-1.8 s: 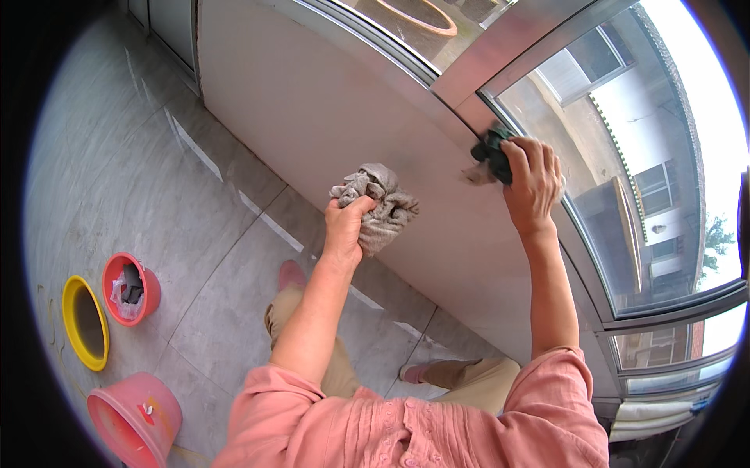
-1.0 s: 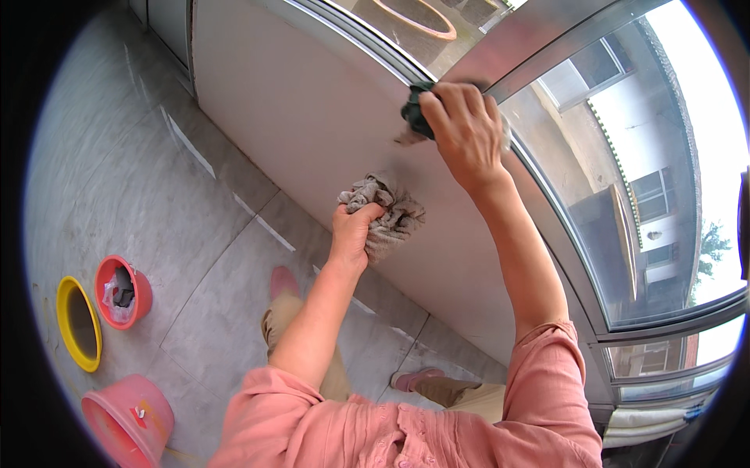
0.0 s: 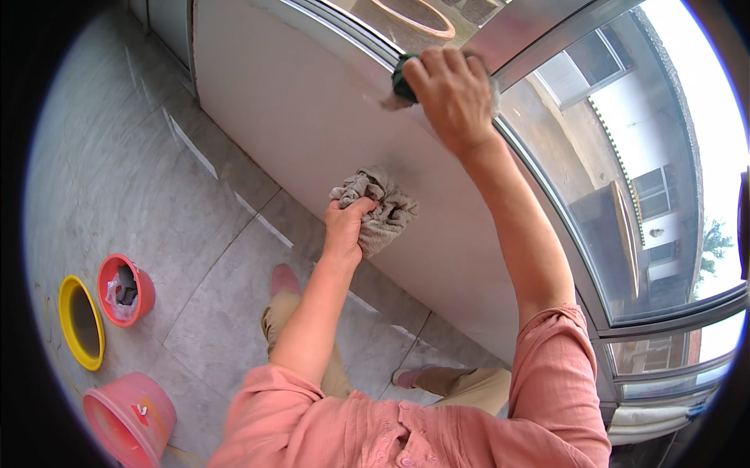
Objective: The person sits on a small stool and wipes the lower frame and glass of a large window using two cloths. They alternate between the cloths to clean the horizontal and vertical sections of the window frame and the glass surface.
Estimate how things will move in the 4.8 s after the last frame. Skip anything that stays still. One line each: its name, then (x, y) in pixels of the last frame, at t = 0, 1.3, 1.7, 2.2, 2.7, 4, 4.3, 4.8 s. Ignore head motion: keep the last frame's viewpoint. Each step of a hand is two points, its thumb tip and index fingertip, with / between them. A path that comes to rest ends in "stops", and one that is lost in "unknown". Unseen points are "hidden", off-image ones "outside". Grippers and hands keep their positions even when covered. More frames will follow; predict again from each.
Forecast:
light gray towel: (376, 209) (365, 193) (510, 21) (410, 82) (419, 100) (424, 100) (495, 159) (438, 126)
green and gray cloth bundle: (415, 80) (556, 258) (552, 255) (553, 254) (551, 254) (549, 251) (548, 248) (479, 338)
left hand: (371, 200)/(367, 189) (369, 188)/(356, 168) outside (410, 74)/(394, 53) (423, 108)/(414, 81) (429, 113)/(415, 89) (487, 182)/(489, 162) (448, 133)/(434, 105)
right hand: (430, 76)/(428, 68) (566, 265)/(572, 253) (557, 255)/(567, 246) (557, 255)/(567, 246) (555, 255)/(566, 247) (551, 253)/(563, 243) (550, 252)/(563, 242) (480, 339)/(487, 331)

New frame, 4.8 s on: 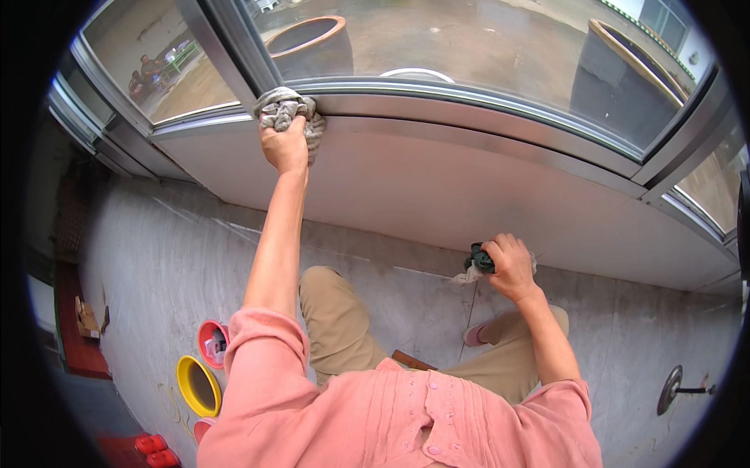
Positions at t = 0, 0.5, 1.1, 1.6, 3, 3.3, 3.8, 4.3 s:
light gray towel: (291, 117) (513, 128) (621, 166) (624, 173) (517, 259) (574, 207) (606, 172) (629, 183)
green and gray cloth bundle: (484, 260) (463, 268) (481, 270) (491, 272) (554, 268) (536, 272) (518, 273) (503, 277)
left hand: (298, 115)/(279, 108) (516, 151)/(515, 138) (629, 198)/(630, 196) (630, 207)/(634, 206) (521, 246)/(523, 231) (577, 217)/(580, 185) (616, 186)/(624, 187) (644, 196)/(651, 199)
right hand: (490, 260)/(485, 248) (472, 271)/(467, 259) (490, 266)/(485, 249) (503, 273)/(500, 259) (562, 263)/(544, 235) (538, 262)/(533, 247) (523, 279)/(524, 268) (514, 283)/(515, 270)

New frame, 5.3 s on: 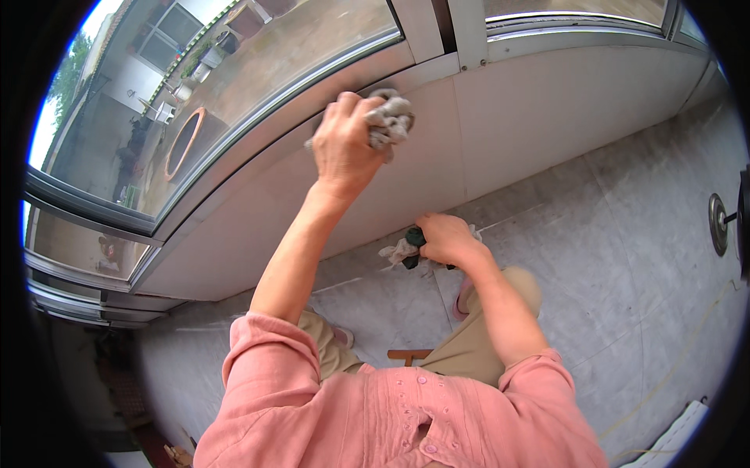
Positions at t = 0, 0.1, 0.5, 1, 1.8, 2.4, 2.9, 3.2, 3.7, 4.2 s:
light gray towel: (375, 119) (341, 95) (362, 86) (341, 114) (331, 144) (203, 267) (289, 230) (262, 275) (233, 270) (228, 276)
green and gray cloth bundle: (414, 247) (411, 248) (393, 259) (389, 249) (400, 245) (396, 252) (395, 277) (326, 222) (184, 245) (180, 222)
left hand: (382, 129)/(382, 102) (359, 109)/(347, 78) (383, 85)/(375, 59) (375, 106)/(380, 97) (350, 139)/(354, 130) (198, 259)/(185, 260) (294, 236)/(278, 218) (255, 266)/(252, 260) (227, 268)/(225, 267) (220, 274)/(221, 273)
right hand: (426, 246)/(422, 231) (422, 248)/(418, 232) (404, 254)/(397, 241) (397, 248)/(392, 234) (409, 245)/(403, 228) (402, 256)/(397, 236) (395, 284)/(392, 264) (337, 223)/(310, 207) (189, 245)/(180, 249) (187, 211)/(164, 220)

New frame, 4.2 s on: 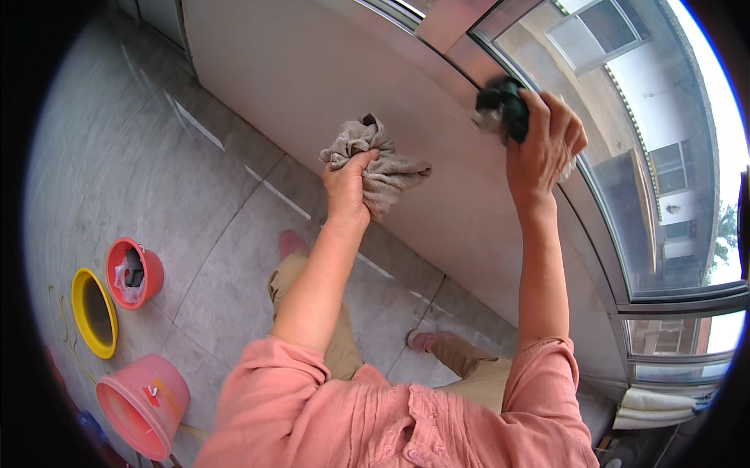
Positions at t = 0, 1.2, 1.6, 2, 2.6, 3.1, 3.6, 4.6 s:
light gray towel: (374, 163) (369, 161) (382, 162) (417, 181) (421, 176) (559, 281) (488, 243) (575, 302)
green and gray cloth bundle: (505, 110) (480, 213) (558, 294) (462, 259) (502, 341) (475, 332) (464, 336) (460, 365)
left hand: (374, 150)/(361, 139) (368, 147)/(356, 136) (382, 149)/(373, 137) (425, 172)/(403, 153) (435, 163)/(417, 142) (558, 293)/(572, 290) (484, 254)/(503, 254) (555, 312)/(560, 314)
right hand: (518, 123)/(521, 90) (477, 221)/(468, 207) (556, 293)/(568, 285) (463, 268)/(466, 252) (506, 345)/(509, 334) (482, 335)/(482, 326) (466, 333)/(466, 329) (457, 363)/(460, 354)

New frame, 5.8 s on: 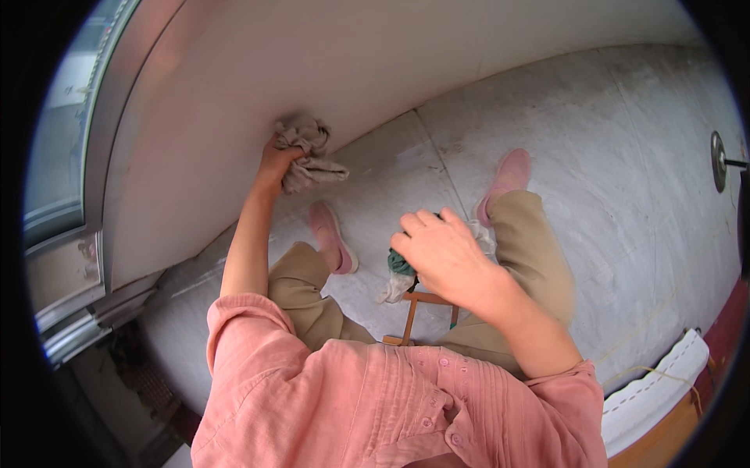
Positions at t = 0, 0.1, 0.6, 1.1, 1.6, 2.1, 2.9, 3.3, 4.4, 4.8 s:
light gray towel: (306, 151) (280, 164) (322, 207) (283, 266) (292, 300) (247, 290) (135, 176) (125, 224) (200, 181) (148, 196)
green and gray cloth bundle: (412, 262) (394, 267) (411, 265) (387, 312) (378, 303) (361, 313) (386, 158) (376, 169) (370, 190) (365, 185)
left hand: (305, 148)/(306, 136) (267, 161)/(274, 147) (271, 208)/(319, 173) (263, 255)/(278, 208) (226, 305)/(270, 267) (230, 298)/(234, 273) (157, 167)/(125, 173) (120, 217)/(114, 227) (210, 177)/(190, 190) (141, 192)/(131, 204)
right hand: (424, 258)/(406, 246) (413, 267)/(395, 251) (396, 277)/(357, 241) (376, 320)/(356, 244) (359, 299)/(336, 255) (343, 313)/(325, 256) (374, 147)/(366, 130) (368, 165)/(361, 136) (358, 185)/(354, 165) (355, 183)/(351, 163)

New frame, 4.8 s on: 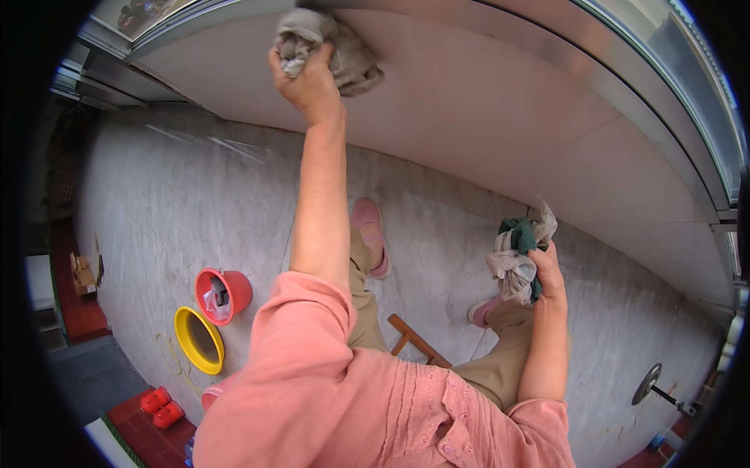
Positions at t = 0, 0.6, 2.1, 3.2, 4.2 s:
light gray towel: (328, 51) (368, 112) (324, 49) (404, 156) (433, 180)
green and gray cloth bundle: (520, 252) (517, 251) (520, 255) (521, 281) (528, 294)
left hand: (332, 42)/(296, 33) (371, 109)/(347, 105) (337, 56)/(306, 41) (409, 152)/(392, 148) (441, 169)/(440, 167)
right hand: (522, 247)/(517, 228) (517, 247)/(513, 229) (520, 248)/(518, 228) (519, 280)/(519, 259) (524, 296)/(523, 272)

